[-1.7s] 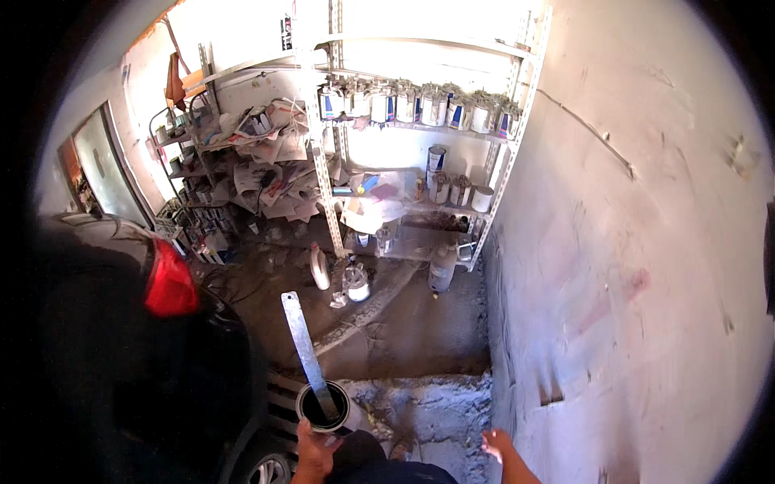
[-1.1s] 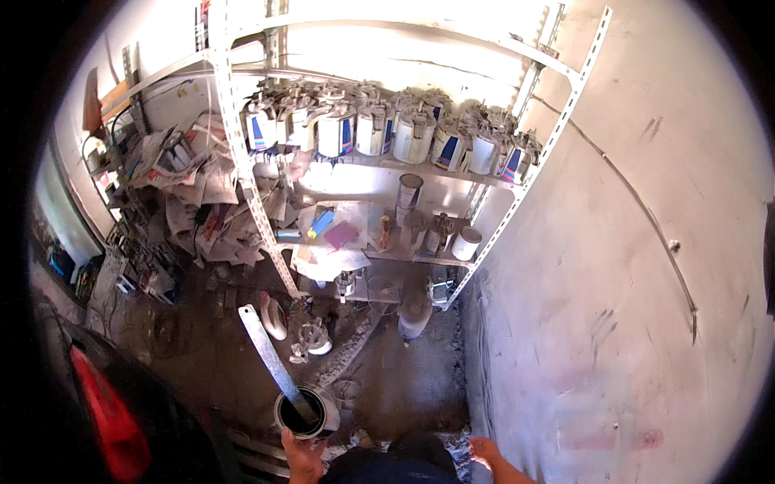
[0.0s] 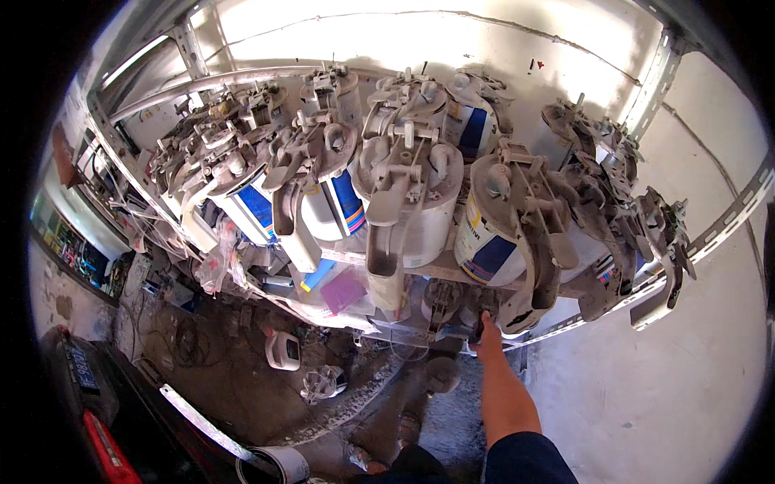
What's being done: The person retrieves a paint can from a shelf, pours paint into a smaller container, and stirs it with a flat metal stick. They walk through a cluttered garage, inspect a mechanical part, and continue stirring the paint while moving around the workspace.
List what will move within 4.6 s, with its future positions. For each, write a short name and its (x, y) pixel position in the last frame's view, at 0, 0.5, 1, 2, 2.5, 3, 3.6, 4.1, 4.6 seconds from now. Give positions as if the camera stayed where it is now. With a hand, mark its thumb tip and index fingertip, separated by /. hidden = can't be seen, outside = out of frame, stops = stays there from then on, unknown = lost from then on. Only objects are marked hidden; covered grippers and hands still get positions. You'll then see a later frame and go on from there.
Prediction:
small open paint tin with blue and white label: (276, 467) (276, 467) (270, 456) (255, 466) (259, 472) (275, 480) stops
flat metal stirring stick: (211, 430) (221, 422) (221, 411) (210, 424) (207, 429) (215, 441) (221, 440) (228, 438) (220, 444)
paint can with striped printed label and mixing lid: (483, 310) (493, 338) (540, 412) (471, 427) (478, 350) (482, 308) stops
dusty beige paint can with mixing lid: (442, 301) (442, 301) (442, 301) (442, 301) (442, 301) (442, 301) (441, 301) (453, 341) (440, 301)
left hand: (258, 473)/(269, 456) (254, 482)/(265, 462) (248, 474)/(261, 454) outside/(249, 463) outside/(253, 468) outside/(268, 479) outside/(268, 479) stops
right hand: (475, 327)/(479, 319) (528, 355)/(518, 358) (616, 415)/(597, 389) (574, 412)/(543, 413) (505, 352)/(495, 352) (486, 317)/(485, 319) (441, 314)/(437, 317) (511, 333)/(484, 331) (446, 311)/(447, 312)

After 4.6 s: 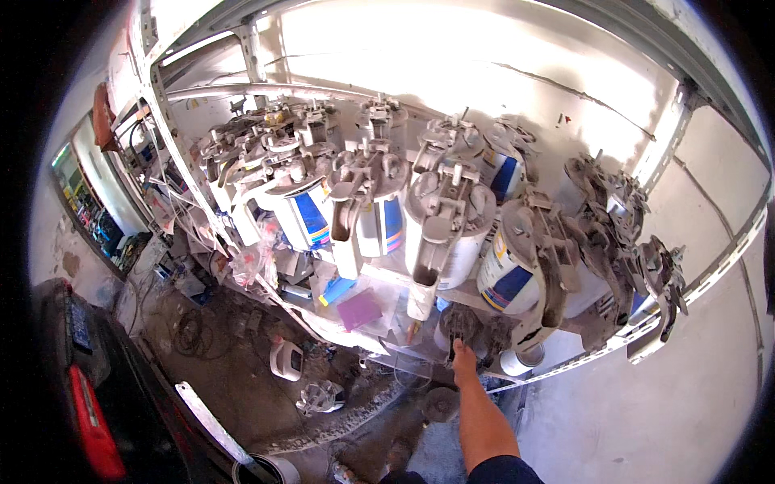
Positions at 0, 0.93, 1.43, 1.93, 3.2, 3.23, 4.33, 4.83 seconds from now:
small open paint tin with blue and white label: (268, 472) (275, 468) (269, 459) (274, 453) (270, 449) (267, 451) (223, 476) (223, 480)
flat metal stirring stick: (217, 427) (238, 416) (234, 408) (235, 403) (251, 384) (247, 386) (180, 420) (176, 430)
paint can with blue and yellow label and mixing lid: (515, 260) (543, 251) (517, 250) (517, 252) hidden hidden hidden hidden
white paint can with grey mixing lid: (589, 273) (589, 273) (589, 273) (594, 276) (398, 447) (381, 450) (181, 478) outside
left hand: outside/(256, 474) (254, 481)/(270, 461) (245, 473)/(262, 457) (252, 470)/(265, 456) (245, 467)/(252, 444) (243, 468)/(250, 446) outside/(222, 471) outside/(223, 471)
right hand: (461, 339)/(462, 341) (579, 288)/(585, 288) (549, 287)/(571, 277) (656, 297)/(626, 294) outside/(457, 453) outside/(436, 457) outside unknown

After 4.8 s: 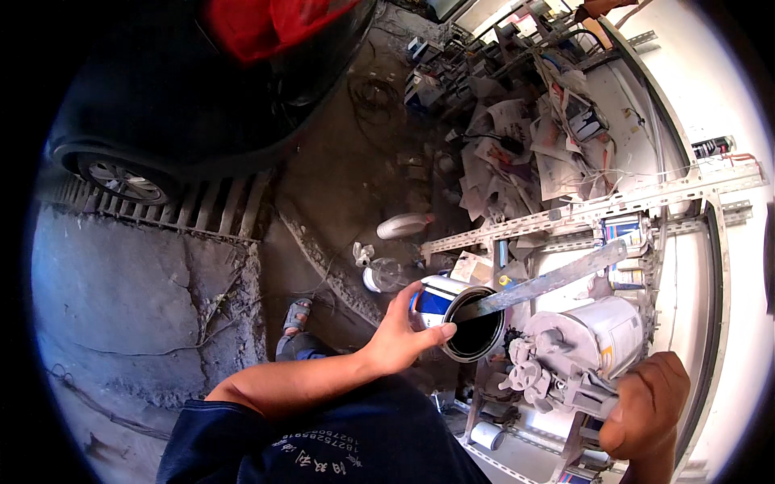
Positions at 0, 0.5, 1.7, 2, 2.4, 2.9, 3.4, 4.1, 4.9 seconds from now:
small open paint tin with blue and white label: (458, 317) (439, 307) (451, 302) (464, 290) (481, 288) (487, 285) (488, 283) (481, 289) (462, 299)
flat metal stirring stick: (542, 283) (519, 269) (526, 271) (539, 255) (558, 251) (566, 243) (569, 240) (568, 250) (550, 254)
white paint can with grey mixing lid: (574, 351) (537, 329) (564, 301) (584, 298) (604, 299) (613, 300) (609, 299) (580, 312) (552, 327)
left hand: (450, 327)/(422, 285) (432, 314)/(404, 280) (439, 311)/(412, 277) (459, 300)/(426, 269) (474, 297)/(438, 268) (484, 296)/(445, 264) (483, 296)/(446, 258) (478, 300)/(443, 270) (458, 309)/(422, 270)
right hand: (610, 401)/(625, 387) (600, 358)/(600, 336) (578, 394)/(592, 356) (604, 402)/(605, 362) (618, 401)/(626, 362) (636, 395)/(650, 354) (646, 376)/(659, 332) (631, 358)/(647, 323) (625, 344)/(622, 323)

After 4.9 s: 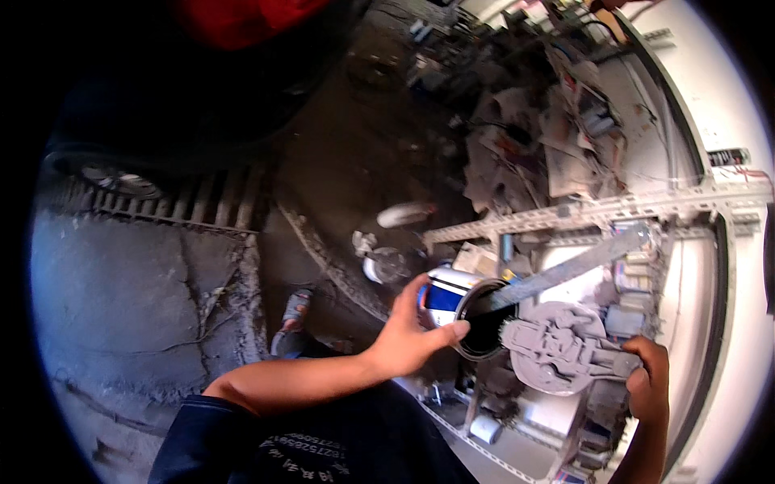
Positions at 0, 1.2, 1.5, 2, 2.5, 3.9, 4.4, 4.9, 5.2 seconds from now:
small open paint tin with blue and white label: (467, 313) (225, 419) (146, 440) hidden hidden hidden hidden hidden hidden
flat metal stirring stick: (562, 271) (144, 469) hidden hidden hidden hidden hidden hidden hidden
white paint can with grey mixing lid: (558, 347) (375, 312) (274, 321) (196, 259) hidden hidden hidden hidden hidden
left hand: (463, 327)/(427, 279) (230, 445)/(213, 414) (161, 465)/(155, 437) unknown
right hand: (630, 378)/(628, 348) (457, 289)/(423, 268) (314, 276)/(301, 281) (191, 216)/(204, 244) (79, 202)/(96, 211) unknown

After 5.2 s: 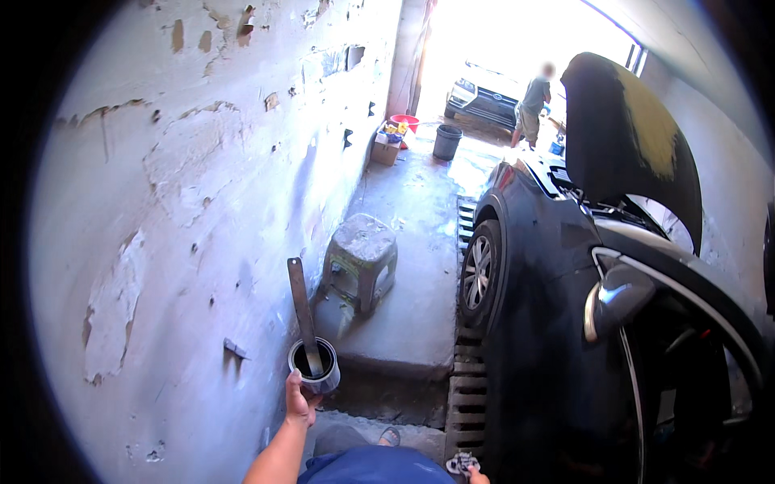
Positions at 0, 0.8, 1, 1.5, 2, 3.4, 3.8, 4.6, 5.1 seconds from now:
small open paint tin with blue and white label: (314, 365) (346, 233) (350, 228) (349, 234) (352, 223) stops
flat metal stirring stick: (304, 315) (341, 192) (345, 190) (344, 196) stops
white paint can with grey mixing lid: (463, 466) (459, 293) (456, 272) (446, 247) (419, 212) stops
left hand: (294, 376)/(300, 371) (339, 239)/(337, 249) (345, 235)/(339, 245) (343, 244)/(341, 254) (405, 226)/(404, 229) (395, 203)/(398, 205) (394, 209)/(396, 211) (395, 200)/(397, 202) (395, 190)/(398, 192)
right hand: (465, 467)/(467, 481) (473, 285)/(470, 297) (468, 262)/(469, 277) (460, 248)/(464, 253) (433, 219)/(433, 226) (441, 201)/(440, 218) (439, 199)/(440, 215) (444, 194)/(443, 210) (447, 195)/(442, 208)

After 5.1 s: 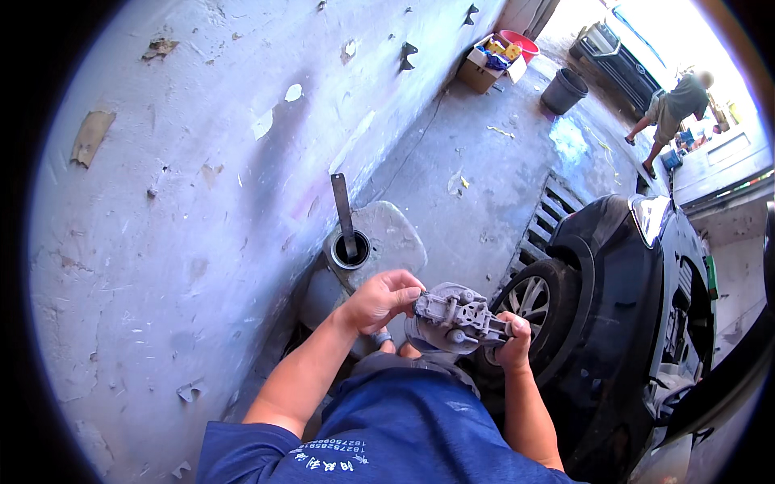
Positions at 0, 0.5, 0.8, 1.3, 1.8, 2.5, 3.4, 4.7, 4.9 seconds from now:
white paint can with grey mixing lid: (448, 319) (451, 325) (451, 328) (440, 335) (434, 335) (426, 329) (427, 330) (470, 300) (476, 289)
left hand: (416, 290)/(421, 290) (413, 298)/(420, 298) (415, 302)/(421, 301) (397, 317)/(400, 316) (380, 325)/(385, 324) (375, 321)/(376, 313) (381, 321)/(385, 314) (284, 312)/(286, 309) (280, 307)/(282, 306)
right hand: (515, 321)/(493, 328) (520, 325)/(494, 332) (519, 325)/(494, 333) (509, 324)/(488, 335) (502, 320)/(481, 332) (493, 322)/(479, 336) (496, 324)/(476, 340) (535, 301)/(512, 317) (532, 298)/(518, 310)

